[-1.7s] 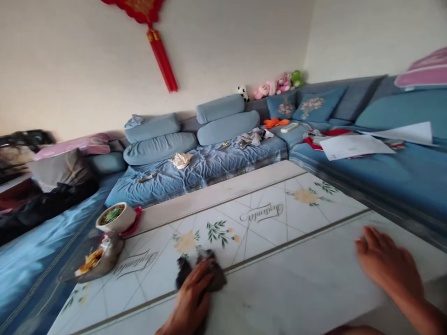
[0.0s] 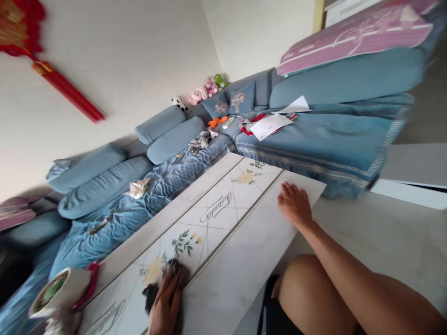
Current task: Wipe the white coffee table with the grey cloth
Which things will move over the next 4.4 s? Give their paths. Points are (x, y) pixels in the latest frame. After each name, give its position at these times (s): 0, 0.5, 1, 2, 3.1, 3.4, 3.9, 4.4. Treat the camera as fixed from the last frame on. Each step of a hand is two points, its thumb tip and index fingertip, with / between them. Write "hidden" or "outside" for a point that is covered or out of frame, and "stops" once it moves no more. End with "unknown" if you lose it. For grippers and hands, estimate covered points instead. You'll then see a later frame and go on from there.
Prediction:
grey cloth: (165, 287) (204, 280) (142, 245) (175, 303) (199, 231) (235, 207) (205, 252) (248, 238)
left hand: (179, 287)/(184, 266) (207, 306)/(214, 276) (148, 233)/(147, 231) (190, 313)/(191, 284) (207, 229)/(208, 215) (244, 210)/(245, 197) (214, 249)/(218, 231) (253, 249)/(262, 229)

